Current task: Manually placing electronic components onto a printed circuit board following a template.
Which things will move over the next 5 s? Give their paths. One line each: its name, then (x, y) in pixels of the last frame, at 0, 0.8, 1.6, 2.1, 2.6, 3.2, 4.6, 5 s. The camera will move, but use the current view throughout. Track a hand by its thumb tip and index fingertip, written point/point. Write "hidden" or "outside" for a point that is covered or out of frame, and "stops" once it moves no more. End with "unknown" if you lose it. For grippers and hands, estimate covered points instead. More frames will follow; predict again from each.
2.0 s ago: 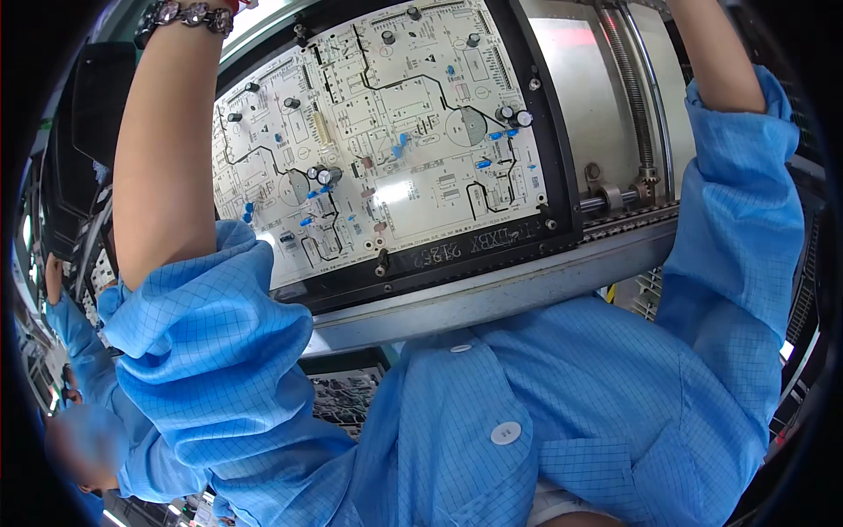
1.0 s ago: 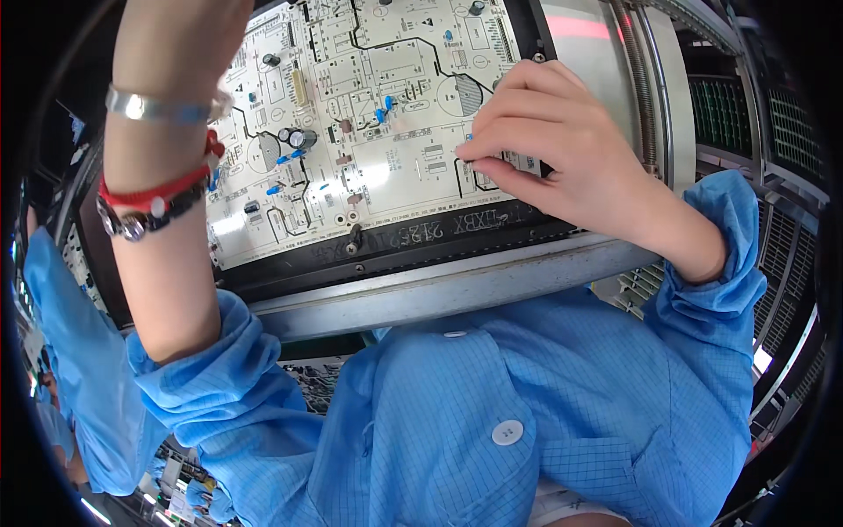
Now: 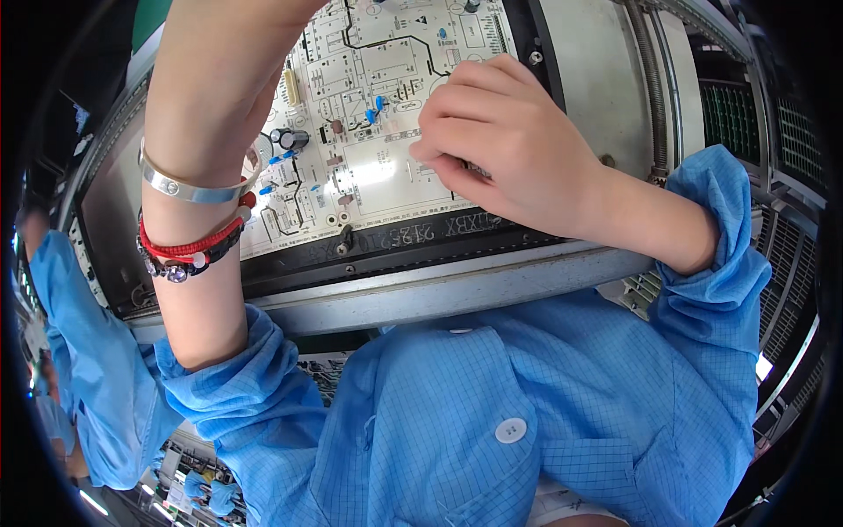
white circuit board: (329, 112) (329, 112) (329, 112) (329, 112) (329, 112) (315, 76) (138, 197) (138, 197)
black carrier frame: (332, 121) (332, 121) (332, 121) (332, 121) (332, 121) (326, 87) (142, 202) (142, 202)
white circuit board: hidden hidden hidden hidden hidden (708, 389) (764, 97) (790, 123)
black carrier frame: hidden hidden hidden hidden hidden hidden (307, 294) (314, 334)
small black component: (418, 158) (436, 147) (436, 147) hidden hidden hidden hidden hidden
left hand: outside (482, 58)/(513, 13) (428, 53)/(479, 2) (338, 45)/outside (357, 16)/outside (486, 167)/(471, 144) (267, 272)/(264, 276) (254, 373)/(235, 369)
right hand: (441, 156)/(435, 153) (740, 165)/(733, 118) (786, 270)/(790, 250) (727, 341)/(731, 352) (720, 319)/(715, 320) (704, 441)/(705, 429) (800, 220)/(797, 193) (807, 203)/(804, 175)

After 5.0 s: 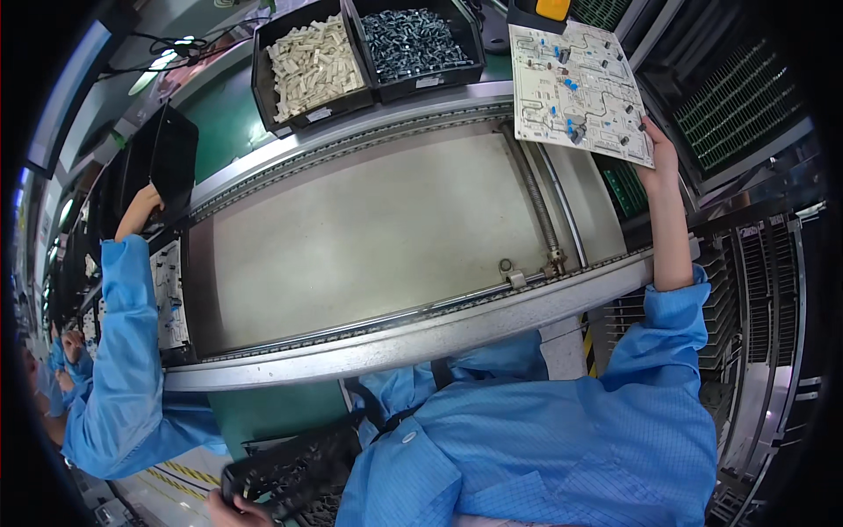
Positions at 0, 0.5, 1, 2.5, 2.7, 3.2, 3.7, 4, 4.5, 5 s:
white circuit board: (580, 90) (605, 59) (651, 86) (406, 293) (434, 247) (463, 208) (458, 197) stops
black carrier frame: (296, 474) (432, 310) (397, 271) (402, 282) (434, 242) (463, 210) (458, 200) stops
left hand: (227, 489)/(207, 484) (450, 244)/(412, 225) (267, 234)/(256, 186) (296, 326)/(254, 305) (324, 253)/(295, 232) (364, 198)/(343, 193) (369, 202)/(337, 164) (402, 293)/(411, 239) (383, 299)/(396, 255) (375, 320)/(391, 279)
right hand: (642, 116)/(629, 108) (656, 97)/(647, 88) (712, 149)/(703, 140) (528, 224)/(529, 183) (542, 165)/(533, 153) (539, 154)/(532, 155) (544, 149)/(546, 132) (518, 266)/(487, 235) (525, 242)/(495, 240) (524, 266)/(500, 252)

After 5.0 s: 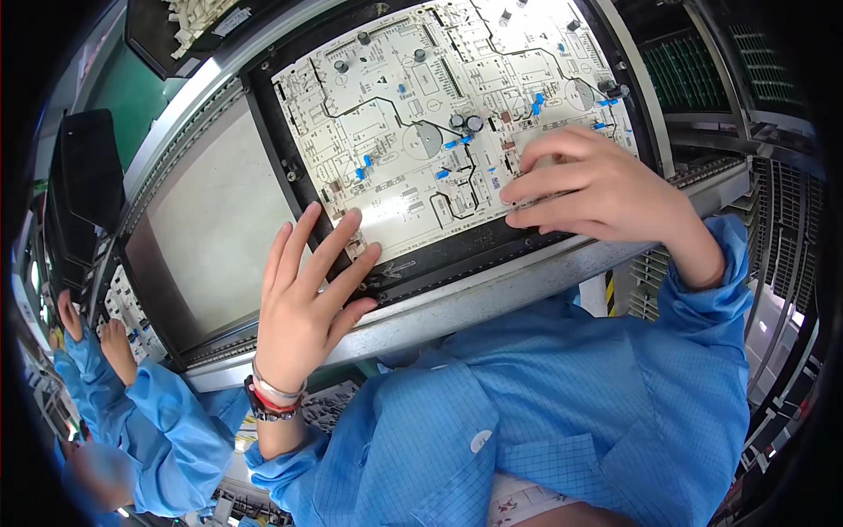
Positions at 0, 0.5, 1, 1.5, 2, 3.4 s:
left hand: (362, 305)/(370, 255) (352, 274)/(367, 238) (275, 117)/(270, 63) (285, 119)/(279, 82) (281, 75)/(287, 36) (273, 100)/(287, 70)
right hand: (549, 233)/(520, 216) (635, 156)/(615, 123) (637, 149)/(612, 139) (424, 3)/outside outside outside

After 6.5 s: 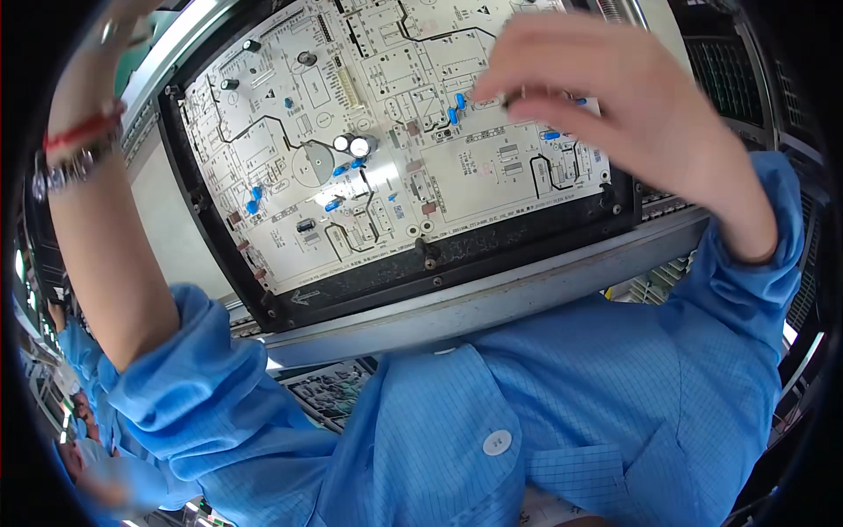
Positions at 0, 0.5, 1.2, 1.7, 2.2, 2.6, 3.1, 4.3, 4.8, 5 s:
small white connector: hidden hidden hidden outside outside (480, 33) (508, 26) (479, 32) (465, 45) (460, 46)
small black component: (511, 99) (498, 157) (479, 169) hidden hidden hidden (402, 182) stops
right hand: (518, 111)/(493, 88) (510, 159)/(510, 145) (495, 169)/(494, 159) (698, 140)/(701, 96) (764, 290)/(767, 295) (750, 297)/(742, 288) (747, 329)/(744, 319) unknown

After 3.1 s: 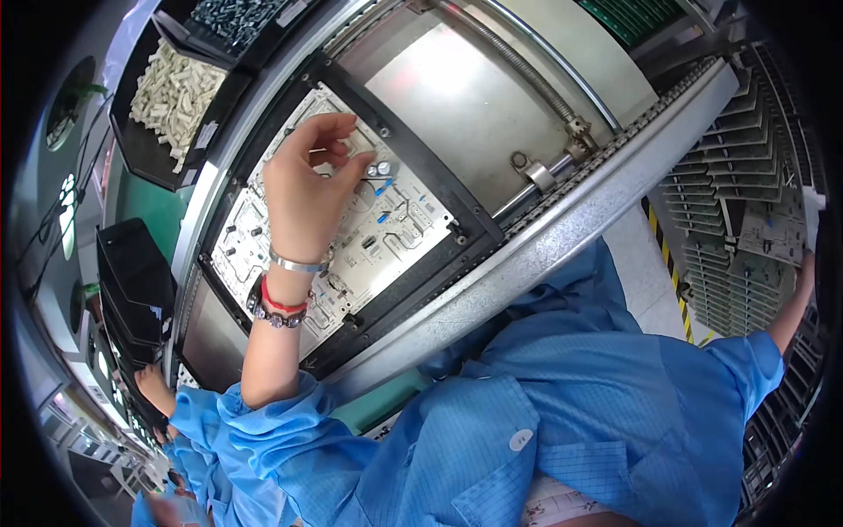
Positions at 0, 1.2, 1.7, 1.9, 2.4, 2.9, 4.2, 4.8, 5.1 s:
white circuit board: (777, 227) hidden hidden hidden (632, 71) outside outside outside hidden
black carrier frame: hidden hidden hidden hidden hidden (393, 430) (409, 447) (454, 244) (467, 175)
small white connector: (358, 140) (342, 160) (337, 175) (336, 178) hidden hidden hidden hidden hidden
left hand: (367, 157)/(353, 121) (344, 177)/(333, 133) (338, 198)/(323, 149) (337, 202)/(320, 150) (334, 208)/(327, 185) (255, 413)/(250, 403) (355, 496)/(342, 498) (433, 288)/(461, 224) (558, 5)/outside

